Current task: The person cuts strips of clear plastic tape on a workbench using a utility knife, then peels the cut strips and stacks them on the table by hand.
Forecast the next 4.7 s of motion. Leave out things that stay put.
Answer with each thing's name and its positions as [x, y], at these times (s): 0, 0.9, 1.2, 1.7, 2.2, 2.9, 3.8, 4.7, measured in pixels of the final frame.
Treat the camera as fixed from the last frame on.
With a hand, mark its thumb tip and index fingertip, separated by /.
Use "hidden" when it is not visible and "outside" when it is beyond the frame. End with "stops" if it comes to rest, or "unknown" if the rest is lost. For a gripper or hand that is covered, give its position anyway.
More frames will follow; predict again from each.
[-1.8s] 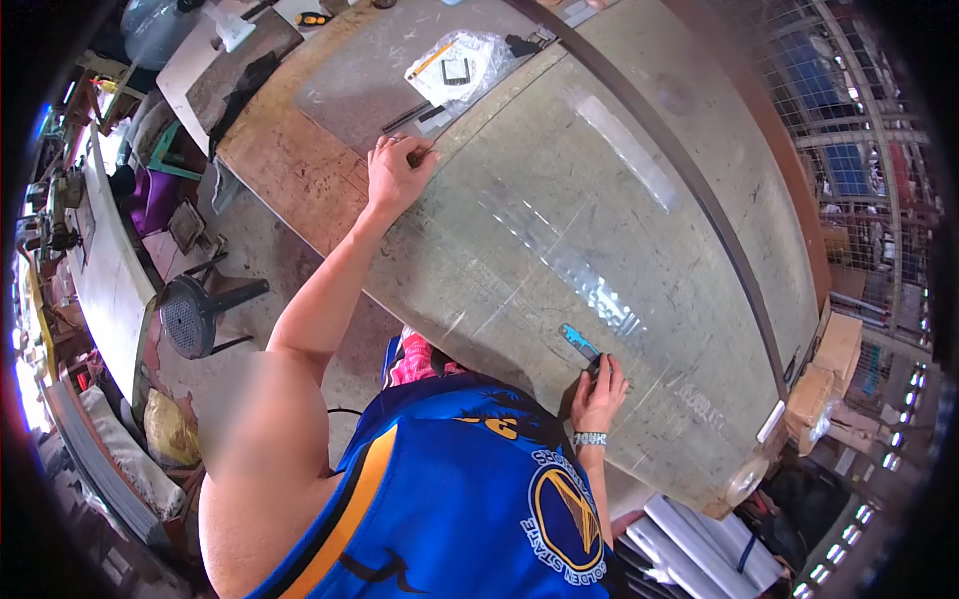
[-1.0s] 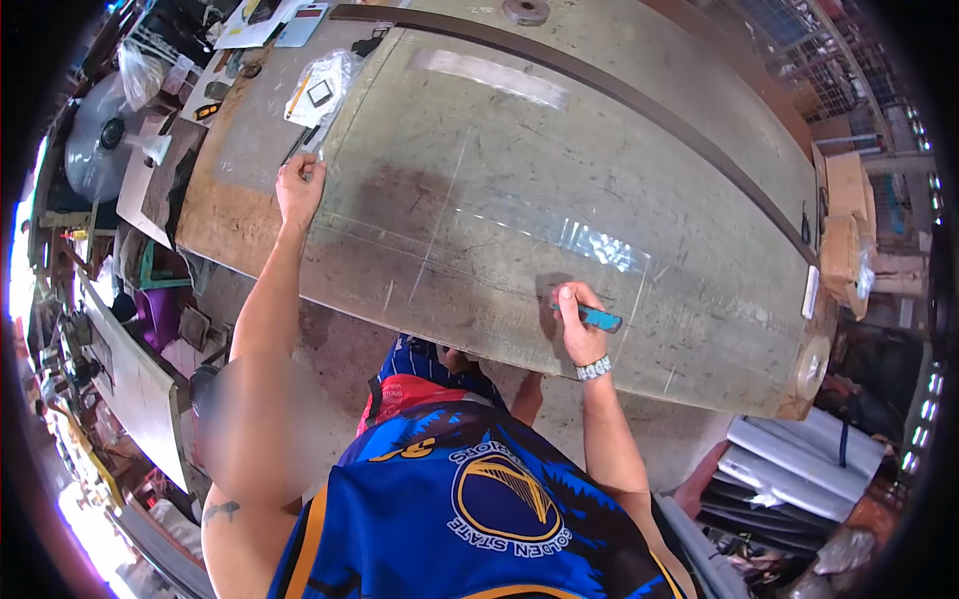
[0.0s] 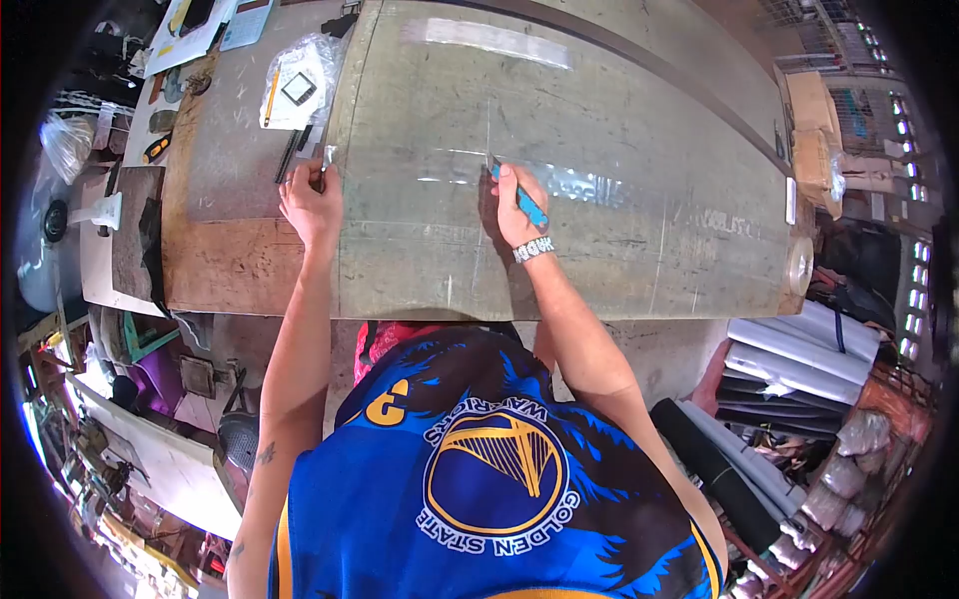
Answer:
blue utility knife: [520, 196] [510, 198] [505, 216] [581, 267] [586, 227] hidden [599, 237] [599, 237]
short clear plastic strip: hidden hidden hidden [442, 171] [432, 216] [576, 206] [494, 32] [524, 38]
left hand: [331, 167]/[321, 165] [471, 156]/[499, 156] [469, 156]/[495, 159] [452, 184]/[447, 143] [452, 234]/[446, 210] [568, 234]/[572, 196] [448, 33]/outside [476, 66]/[476, 12]
right hand: [502, 164]/[500, 167] [500, 164]/[498, 160] [493, 186]/[493, 184] [588, 264]/[584, 241] [595, 242]/[604, 223] [586, 211]/[586, 213] [549, 48]/[557, 58] [591, 105]/[600, 81]

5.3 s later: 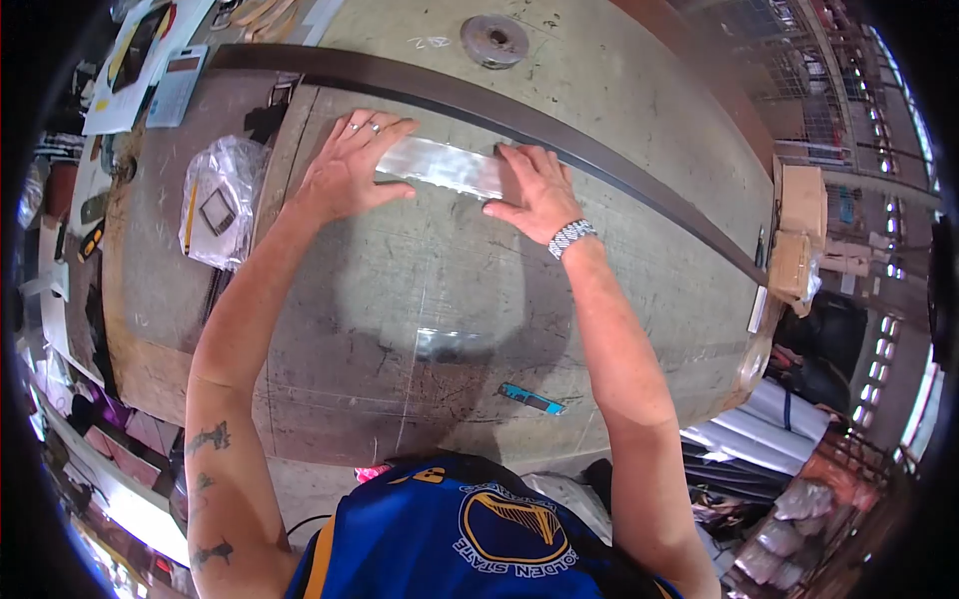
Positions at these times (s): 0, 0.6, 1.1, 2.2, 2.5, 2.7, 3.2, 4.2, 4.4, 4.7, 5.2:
blue utility knife: [532, 398] [532, 398] [532, 398] [515, 399] [539, 439] [532, 435] [529, 445] [449, 385] [447, 383] stops
long clear plastic tape: [472, 344] [472, 344] [472, 344] [487, 338] [441, 334] [433, 333] [433, 332] [505, 332] stops
short clear plastic strip: [445, 166] [455, 175] [469, 186] hidden hidden hidden hidden hidden hidden hidden hidden
left hand: [399, 186]/[410, 126] [396, 181]/[408, 129] [404, 229]/[375, 173] [299, 343]/[229, 319] [287, 339]/[240, 320] [284, 339]/[240, 321] [282, 335]/[241, 321] [280, 328]/[244, 314] [281, 328]/[245, 314] [281, 328]/[244, 314] [404, 342]/[429, 335]
right hand: [490, 209]/[501, 151] [505, 222]/[522, 163] [578, 336]/[609, 306] [527, 417]/[535, 409] [503, 431]/[509, 422] [509, 422]/[502, 417] [502, 434]/[503, 418] [438, 382]/[436, 362] [432, 377]/[434, 359] stops

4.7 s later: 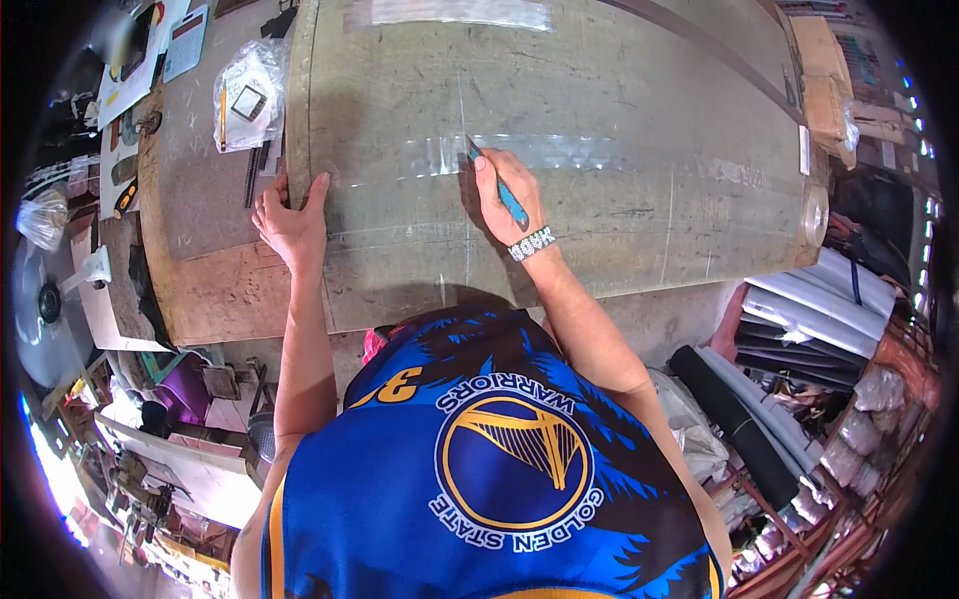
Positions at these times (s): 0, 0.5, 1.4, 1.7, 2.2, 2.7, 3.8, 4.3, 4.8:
blue utility knife: [503, 192] [499, 189] [524, 242] [595, 225] [625, 208] stops
long clear plastic tape: [554, 151] [554, 150] [516, 122] stops
short clear plastic strip: hidden hidden [420, 155] [438, 190] [540, 221] [526, 264] outside [463, 4] [447, 2]
left hand: [324, 178]/[286, 181] [450, 147]/[473, 131] [443, 142]/[475, 122] [439, 209]/[424, 169] [546, 231]/[538, 231] [537, 257]/[530, 247] [419, 30]/[418, 29] [386, 9]/outside [405, 28]/outside
right hand: [482, 161]/[481, 154] [479, 162]/[481, 152] [504, 233]/[499, 217] [615, 242]/[617, 220] [605, 235]/[617, 206] [603, 219]/[595, 218] outside/[554, 4] [541, 17]/[550, 26] [502, 30]/outside

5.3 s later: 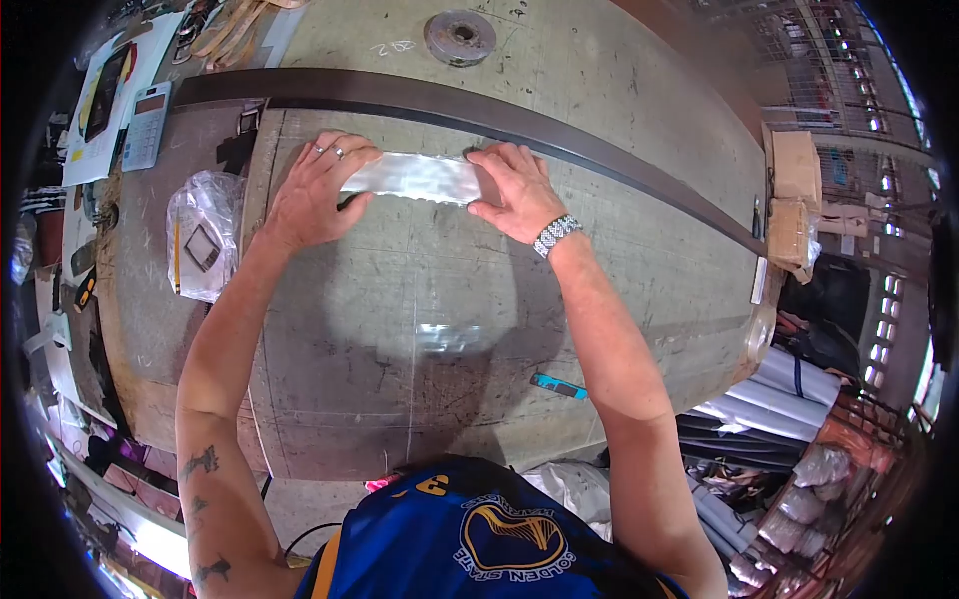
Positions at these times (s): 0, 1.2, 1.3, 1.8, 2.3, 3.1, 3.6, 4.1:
blue utility knife: [560, 386] [544, 390] [542, 389] [589, 430] [582, 425] [525, 418] [531, 379] [453, 377]
long clear plastic tape: [465, 338] [598, 300] [595, 295] [507, 356] [427, 368] [413, 355] [433, 352] [468, 355]
left hand: [356, 196]/[375, 151] [314, 322]/[249, 298] [289, 320]/[226, 300] [284, 349]/[245, 325] [276, 352]/[239, 336] stops
right hand: [472, 209]/[470, 154] [566, 408]/[573, 393] [565, 405]/[571, 391] [575, 424]/[564, 419] [571, 414]/[554, 407] [519, 420]/[506, 388] [522, 370]/[518, 348] [434, 369]/[429, 356]

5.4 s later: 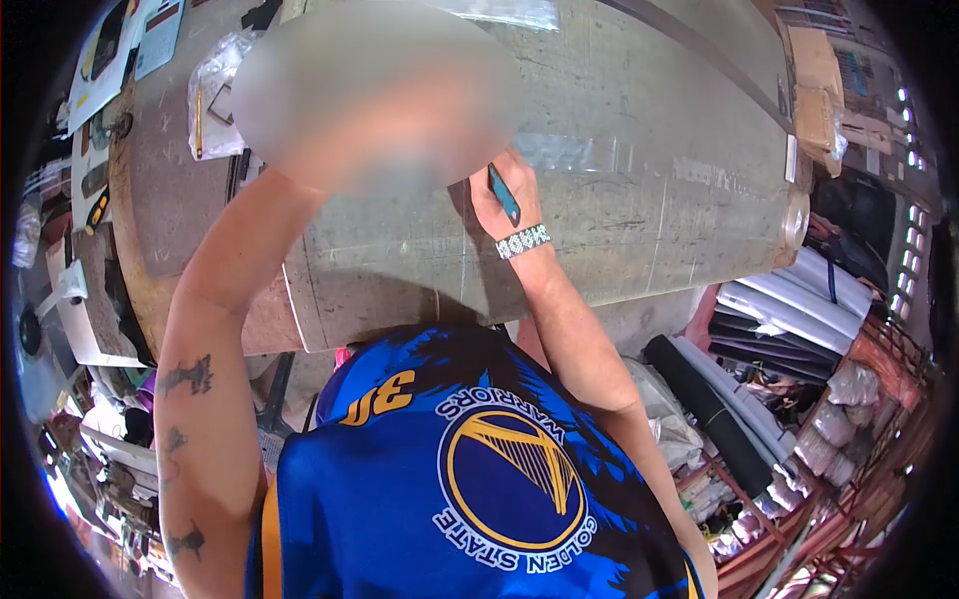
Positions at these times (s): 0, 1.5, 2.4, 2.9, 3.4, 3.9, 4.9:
blue utility knife: [501, 192] [602, 211] stops
long clear plastic tape: [562, 153] [520, 138] [520, 138] [520, 138] [520, 138] [568, 147] hidden
short clear plastic strip: hidden [530, 237] outside outside outside [479, 1] hidden
left hand: [445, 138]/[481, 133] [529, 249]/[523, 246] outside [438, 16]/outside [425, 17]/outside [458, 139]/[426, 91] unknown
right hand: [476, 145]/[478, 144] [544, 245]/[537, 240] [546, 11]/[555, 18] [495, 26]/outside [511, 30]/outside [613, 214]/[620, 194] unknown

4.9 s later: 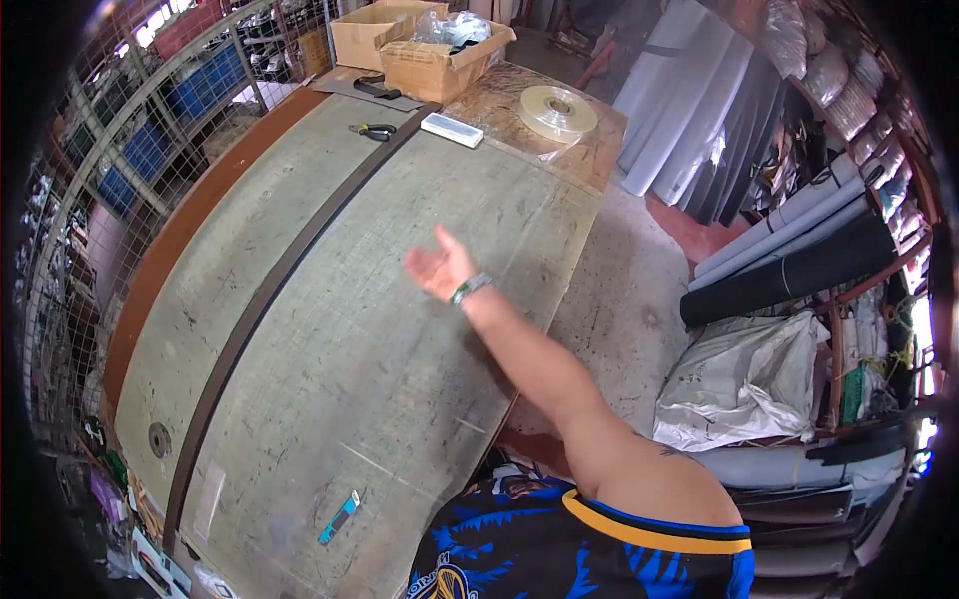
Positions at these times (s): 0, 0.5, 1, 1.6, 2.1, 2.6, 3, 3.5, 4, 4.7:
long clear plastic tape: hidden hidden [381, 385] [439, 389] [385, 409] [394, 407] [394, 420] [349, 425] [326, 445] [292, 554]

